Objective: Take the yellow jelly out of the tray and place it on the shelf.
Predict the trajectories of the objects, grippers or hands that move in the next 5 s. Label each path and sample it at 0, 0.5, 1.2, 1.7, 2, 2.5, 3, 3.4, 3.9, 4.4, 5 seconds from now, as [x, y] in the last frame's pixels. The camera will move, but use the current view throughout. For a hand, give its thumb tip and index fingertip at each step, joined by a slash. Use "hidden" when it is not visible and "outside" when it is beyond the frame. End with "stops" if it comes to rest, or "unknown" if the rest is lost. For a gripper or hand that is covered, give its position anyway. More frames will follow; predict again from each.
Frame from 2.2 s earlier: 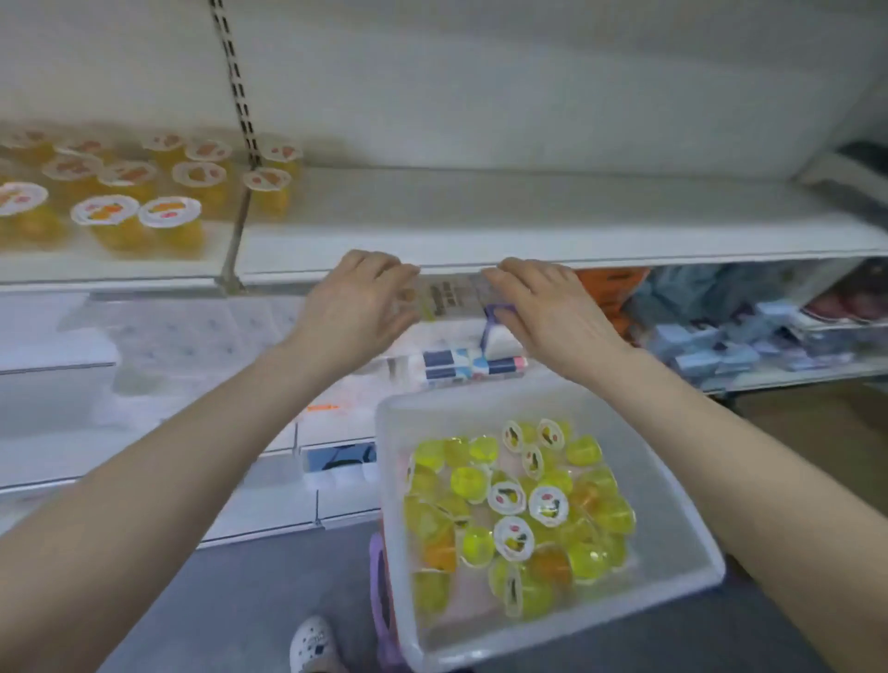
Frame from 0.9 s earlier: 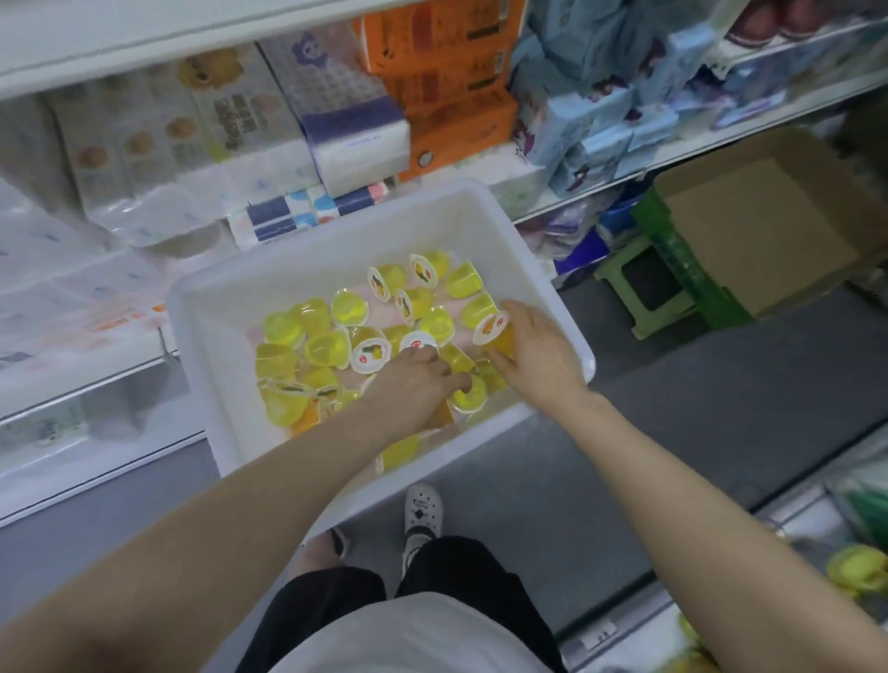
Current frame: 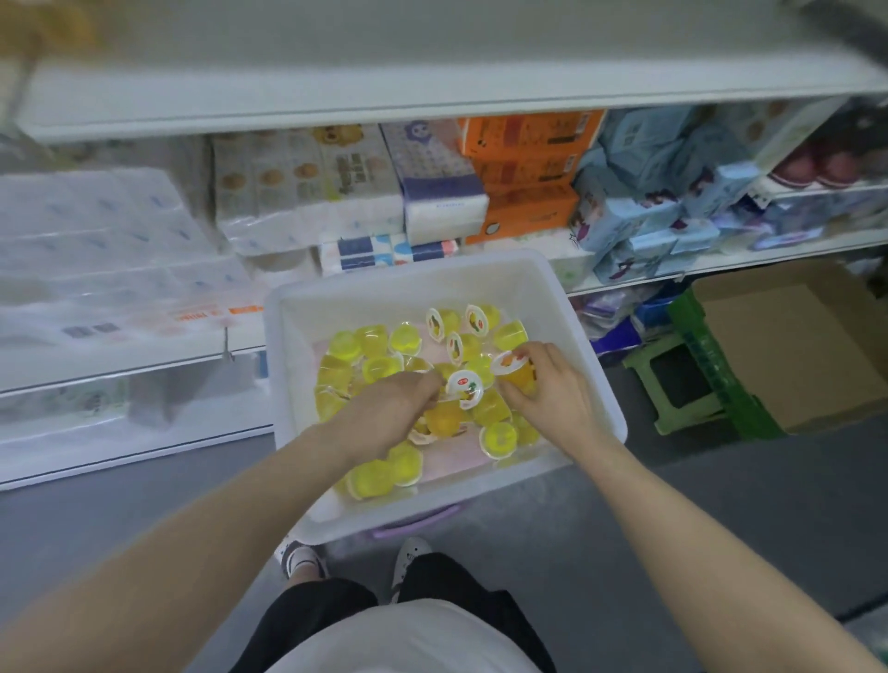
orange jelly cup: [516, 372] [491, 372] [310, 152] outside outside outside outside stops
orange jelly cup: [443, 419] [421, 404] [230, 221] [54, 49] [47, 38] [29, 47] stops
yellow jelly cup: hidden hidden hidden hidden hidden hidden hidden hidden [322, 409] [322, 409] [345, 394]
left hand: [426, 404]/[433, 391] [416, 392]/[401, 382] [235, 244]/[230, 192] [47, 61]/[34, 15] [34, 21]/[21, 5] outside outside outside [274, 300]/[277, 271] [311, 389]/[324, 375] [356, 410]/[334, 389]
right hand: [501, 382]/[515, 358] [486, 387]/[491, 357] [316, 183]/[314, 146] [162, 28]/outside [152, 2]/outside outside outside [242, 36]/outside [382, 322]/[372, 284] [383, 392]/[384, 354] [432, 371]/[432, 333]

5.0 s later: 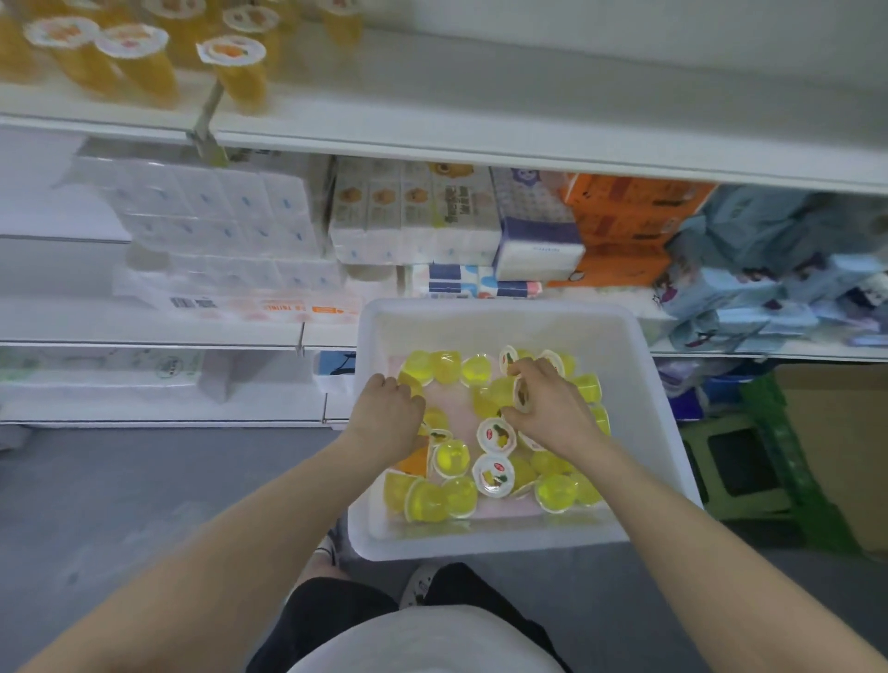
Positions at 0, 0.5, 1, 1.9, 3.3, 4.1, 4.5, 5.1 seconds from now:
yellow jelly cup: [419, 415] [412, 370] [313, 118] [311, 68] [322, 83] stops
yellow jelly cup: [523, 393] [515, 330] [447, 99] [347, 42] [337, 41] stops
orange jelly cup: [412, 459] [412, 459] [412, 459] [412, 459] [412, 459] [429, 453] [437, 450] [408, 273]
yellow jelly cup: [497, 436] [497, 436] [497, 436] [497, 436] [497, 436] [521, 419] [530, 400] [513, 230]
left hand: [425, 432]/[406, 407] [418, 385]/[419, 342] [340, 153]/[321, 92] [331, 96]/[309, 62] [411, 446]/[415, 420] [415, 462]/[444, 417] [446, 458]/[445, 425] [423, 295]/[414, 243]
right hand: [506, 410]/[512, 372] [503, 347]/[509, 309] [424, 118]/[441, 83] [338, 63]/[341, 32] [490, 447]/[490, 414] [512, 437]/[518, 407] [525, 417]/[523, 380] [504, 249]/[505, 205]

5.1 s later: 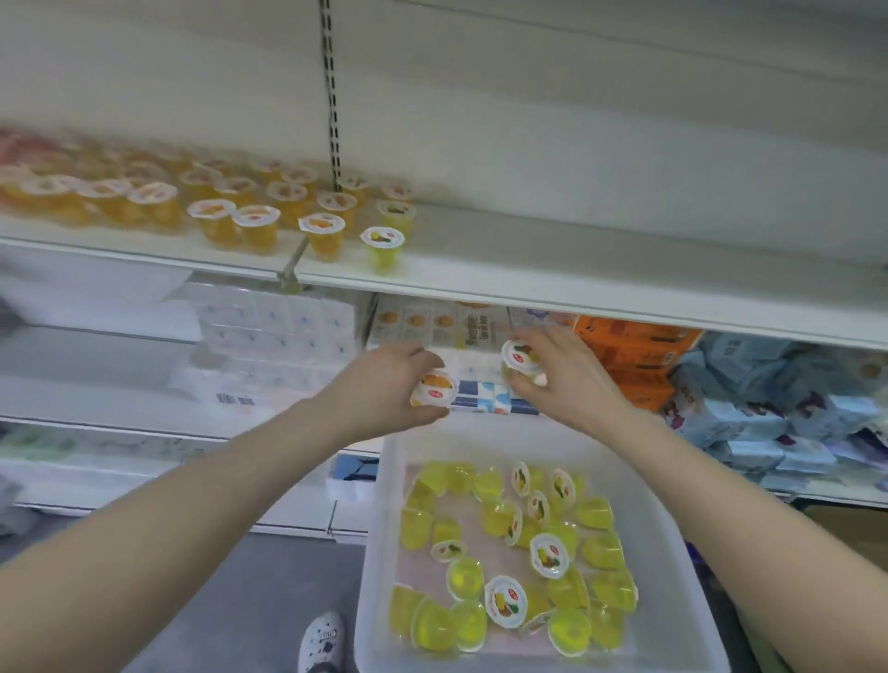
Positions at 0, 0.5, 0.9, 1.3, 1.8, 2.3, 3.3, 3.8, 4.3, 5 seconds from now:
orange jelly cup: [434, 389] [410, 221] [408, 192] [424, 193] [452, 221] stops
yellow jelly cup: [522, 359] [483, 221] [456, 205] [453, 199] stops
yellow jelly cup: [447, 538] [447, 538] [447, 538] [447, 538] [447, 538] [447, 538] [447, 538] [457, 542] [475, 502] [456, 293]
yellow jelly cup: [502, 520] [502, 520] [502, 520] [502, 520] [502, 520] [502, 520] [502, 520] [510, 518] [538, 462] [543, 292]
left hand: [446, 408]/[441, 365] [422, 233]/[413, 206] [420, 203]/[413, 178] [427, 202]/[431, 176] [459, 226]/[461, 204] [468, 241]/[467, 207] [418, 553]/[432, 524] [417, 575]/[450, 554] [477, 523]/[473, 488] [470, 310]/[445, 271]
right hand: [514, 374]/[516, 339] [471, 231]/[481, 211] [445, 214]/[451, 201] [458, 219]/[455, 197] [492, 232]/[492, 211] [520, 258]/[522, 239] [493, 544]/[497, 511] [506, 533]/[507, 506] [534, 479]/[527, 453] [527, 305]/[534, 289]

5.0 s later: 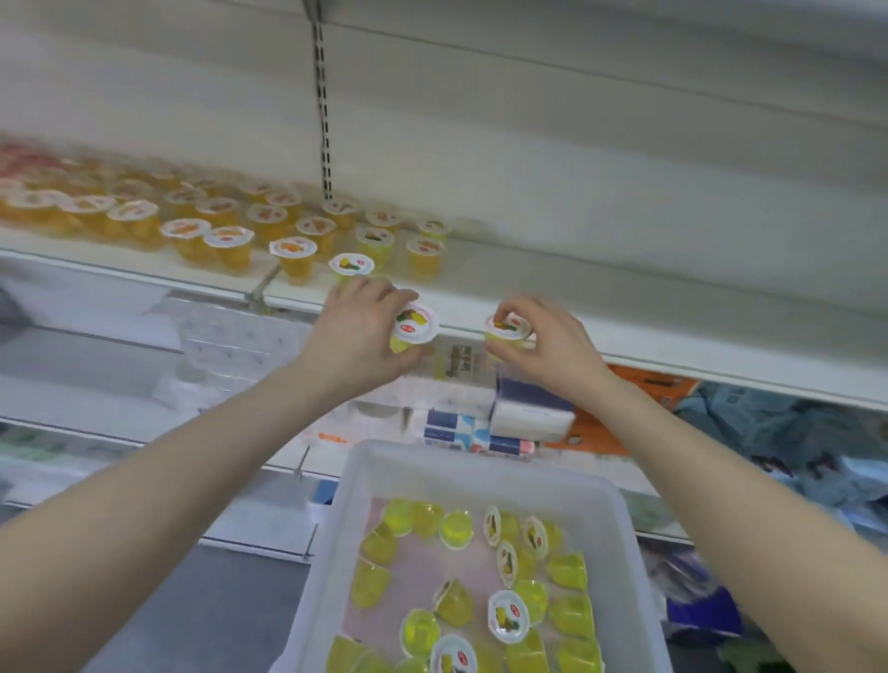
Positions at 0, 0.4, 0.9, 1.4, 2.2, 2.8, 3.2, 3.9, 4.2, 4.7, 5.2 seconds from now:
yellow jelly cup: [412, 327] [418, 273] [411, 272] [412, 277] [404, 274] stops
yellow jelly cup: [506, 330] [500, 274] [475, 254] [469, 245] stops
yellow jelly cup: [379, 544] [379, 544] [379, 544] [379, 544] [379, 544] [379, 544] [386, 539] [408, 506] [419, 395] [437, 316] [446, 302]
yellow jelly cup: [457, 529] [457, 529] [457, 529] [457, 529] [457, 529] [457, 529] [457, 534] [507, 468] [504, 354] [490, 273] [468, 258]
left hand: [423, 347]/[404, 303] [418, 285]/[410, 254] [427, 275]/[404, 254] [419, 290]/[411, 256] [428, 373]/[427, 341] [363, 563]/[374, 533] [367, 532]/[379, 514] [394, 523]/[417, 491] [409, 420]/[428, 376] [432, 331]/[443, 293] [441, 312]/[449, 280]
right hand: [488, 344]/[498, 327] [485, 290]/[493, 270] [464, 263]/[472, 250] [467, 256]/[468, 243] [512, 373]/[510, 347] [462, 543]/[453, 508] [463, 545]/[458, 511] [494, 479]/[488, 443] [497, 370]/[504, 352] [482, 283]/[493, 266] [463, 273]/[473, 258]

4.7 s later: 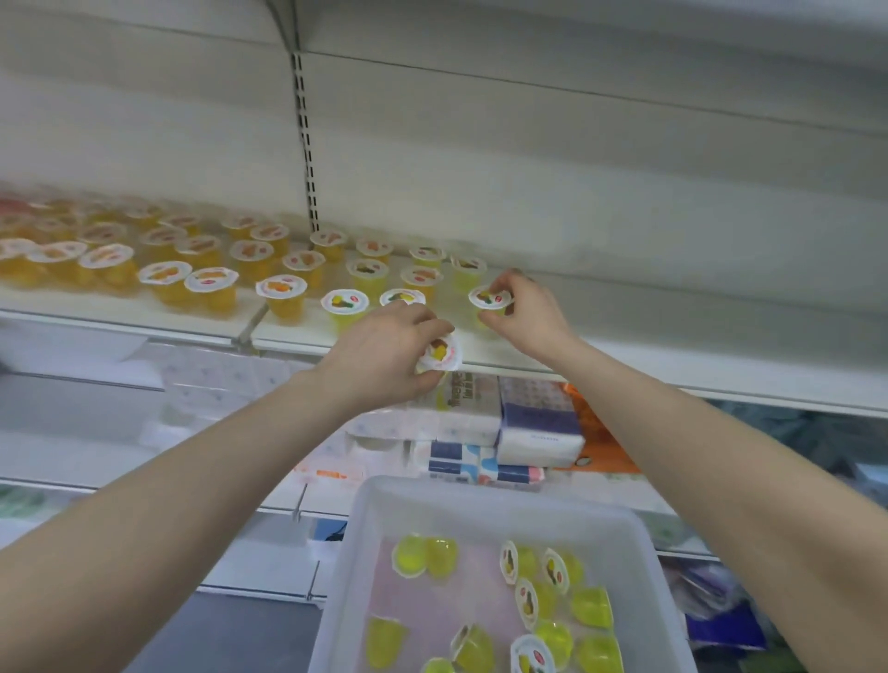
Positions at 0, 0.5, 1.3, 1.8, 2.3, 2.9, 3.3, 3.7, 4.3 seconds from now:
yellow jelly cup: [440, 354] [447, 335] [463, 316] [453, 320] stops
yellow jelly cup: [490, 301] [465, 285] stops
yellow jelly cup: [472, 647] [472, 647] [472, 647] [472, 647] [472, 647] [475, 647] [466, 628] [457, 548] [522, 355]
yellow jelly cup: [531, 656] [531, 656] [531, 656] [531, 656] [531, 656] [531, 644] [555, 628] [568, 546] [569, 299]
left hand: [436, 371]/[445, 330] [443, 349]/[449, 313] [467, 332]/[452, 301] [454, 477]/[449, 435] [402, 672]/[409, 626] [474, 667]/[477, 605] [466, 653]/[464, 602] [466, 584]/[475, 516] [540, 378]/[525, 332]
right hand: [482, 313]/[493, 294] [461, 302]/[470, 285] [506, 310]/[502, 276] [534, 468]/[531, 427] outside/[504, 634] outside/[517, 623] [556, 655]/[538, 594] [558, 564]/[561, 518] [557, 318]/[560, 294]

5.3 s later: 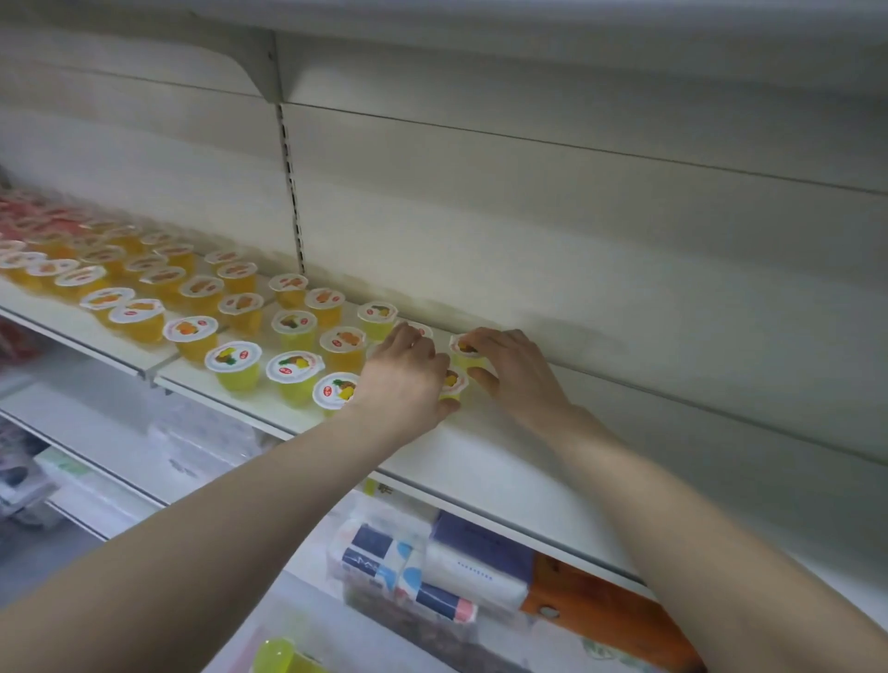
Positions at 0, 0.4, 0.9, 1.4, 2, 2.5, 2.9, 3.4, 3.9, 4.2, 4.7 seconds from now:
yellow jelly cup: outside outside outside outside outside outside [344, 584] [415, 430] [414, 420] [414, 419] [406, 420]
yellow jelly cup: outside outside outside outside outside outside [467, 590] [531, 443] [520, 391] [509, 373] [503, 381]
left hand: [443, 421]/[424, 387] [441, 424]/[429, 380] [352, 653]/[367, 588] outside outside outside [319, 628]/[362, 560] [419, 461]/[416, 401] [417, 448]/[405, 398] [417, 449]/[402, 397] [408, 447]/[397, 390]
right hand: [476, 373]/[459, 343] [493, 381]/[486, 342] outside/[466, 601] outside outside outside [452, 620]/[472, 577] [512, 459]/[533, 437] [506, 401]/[520, 382] [500, 386]/[510, 371] [515, 418]/[516, 380]

